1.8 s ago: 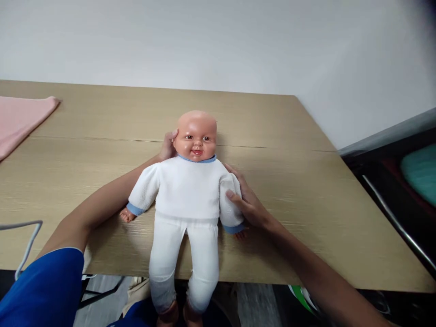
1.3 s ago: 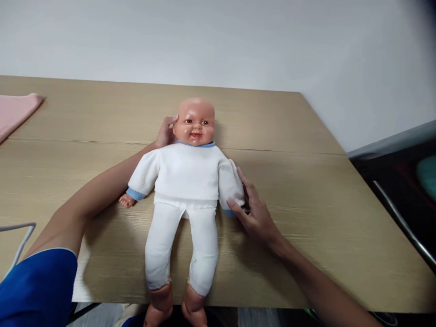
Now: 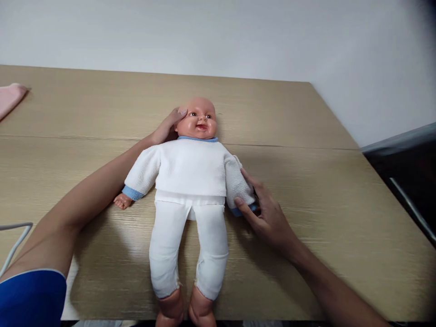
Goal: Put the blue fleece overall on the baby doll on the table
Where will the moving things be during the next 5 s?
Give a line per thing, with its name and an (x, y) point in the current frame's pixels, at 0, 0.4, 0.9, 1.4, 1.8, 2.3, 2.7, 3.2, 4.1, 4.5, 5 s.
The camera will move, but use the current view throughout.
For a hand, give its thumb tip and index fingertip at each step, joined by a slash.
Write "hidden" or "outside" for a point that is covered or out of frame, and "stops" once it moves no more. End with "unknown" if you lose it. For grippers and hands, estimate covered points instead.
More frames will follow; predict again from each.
baby doll in white outfit: (191, 183) (191, 183) (191, 184) (191, 195) stops
left hand: (187, 105)/(200, 109) (189, 106)/(199, 117) (188, 105)/(197, 121) (163, 96)/(163, 110) unknown
right hand: (235, 198)/(239, 169) (236, 198)/(239, 170) (235, 197)/(240, 169) (262, 180)/(263, 163) outside (199, 287)/(196, 265) outside/(208, 309) (228, 268)/(228, 263) unknown

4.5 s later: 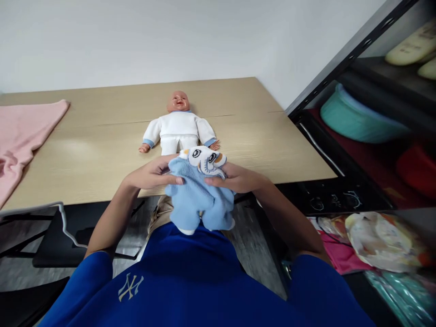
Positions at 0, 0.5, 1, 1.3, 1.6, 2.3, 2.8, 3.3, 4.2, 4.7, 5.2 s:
blue fleece overall: (201, 191) (189, 200) (190, 194) (187, 185) (188, 180) (185, 161) (184, 154) (176, 168) (180, 159) (180, 151) (185, 149)
left hand: (187, 185)/(191, 177) (172, 212)/(174, 197) (183, 191)/(187, 190) (184, 201)/(186, 188) (182, 173)/(179, 176) (180, 161)/(180, 155) (178, 158)/(178, 153) (173, 176)/(167, 173) (168, 165)/(170, 159) (167, 159)/(165, 155) (166, 157)/(163, 159)
right hand: (202, 185)/(187, 172) (201, 192)/(184, 179) (206, 214)/(186, 197) (194, 199)/(181, 178) (187, 173)/(187, 170) (187, 159)/(185, 156) (186, 158)/(183, 154) (182, 176)/(178, 163) (183, 163)/(180, 153) (185, 154)/(183, 147) unknown

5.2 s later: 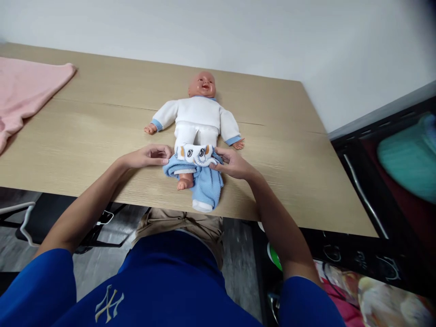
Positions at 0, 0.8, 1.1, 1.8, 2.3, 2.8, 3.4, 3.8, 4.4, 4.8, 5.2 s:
blue fleece overall: (198, 171) (197, 170) (196, 168) (201, 169) (200, 170) (203, 166) (203, 160) (203, 160) (209, 178) stops
left hand: (170, 164)/(166, 164) (168, 158)/(164, 153) (164, 145)/(159, 145) (203, 159)/(200, 144) (205, 168)/(209, 158) (210, 158)/(209, 160) (200, 165)/(196, 164) (208, 163)/(211, 163) (207, 175)/(210, 164) (199, 178)/(208, 164) (194, 179)/(205, 166)

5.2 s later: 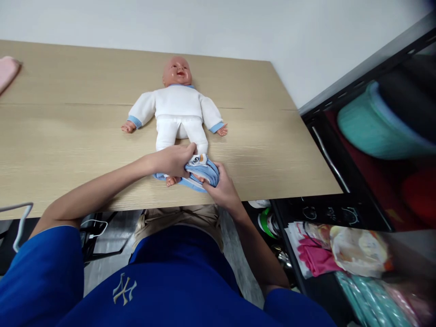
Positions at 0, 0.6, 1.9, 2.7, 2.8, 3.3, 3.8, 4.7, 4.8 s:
baby doll in white outfit: (178, 109) (178, 109) (178, 109) (178, 109) (178, 109) (178, 109) (181, 115) stops
blue fleece overall: (200, 172) (199, 166) (193, 155) (187, 154) (187, 152) (187, 151) (183, 141) (183, 138) (183, 137)
left hand: (184, 174)/(193, 158) (195, 169)/(198, 151) (193, 163)/(187, 155) (167, 151)/(161, 152) (166, 145)/(160, 147) (167, 146)/(161, 144) (166, 118)/(158, 123) (159, 115)/(153, 122) (158, 113)/(153, 119)
right hand: (200, 179)/(207, 164) (204, 172)/(212, 157) (208, 167)/(211, 156) (207, 142)/(213, 142) (206, 139)/(211, 140) (205, 135)/(204, 137) (200, 119)/(203, 125) (202, 116)/(201, 117) (203, 115)/(200, 114)

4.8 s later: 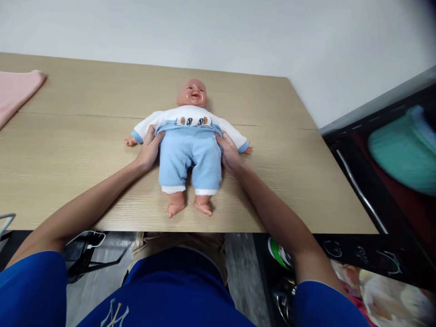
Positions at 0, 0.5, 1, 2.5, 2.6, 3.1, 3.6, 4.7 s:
left hand: (166, 129)/(162, 133) (166, 130)/(162, 136) (160, 128)/(158, 131) (160, 122)/(160, 123) (160, 122)/(160, 123) (160, 125)/(159, 128) (157, 132)/(158, 132) (152, 112)/(150, 121)
right hand: (214, 132)/(211, 130) (213, 134)/(211, 138) (218, 135)/(216, 137) (224, 128)/(222, 139) (226, 129)/(224, 139) (160, 115)/(163, 106) (151, 126)/(150, 115) (162, 117)/(170, 121)

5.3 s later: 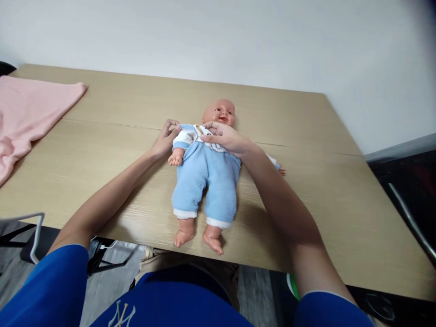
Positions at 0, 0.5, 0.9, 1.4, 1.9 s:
right hand: (197, 143)/(200, 131) (203, 139)/(203, 125) (205, 133)/(207, 127) (217, 145)/(224, 136) (235, 132)/(242, 132)

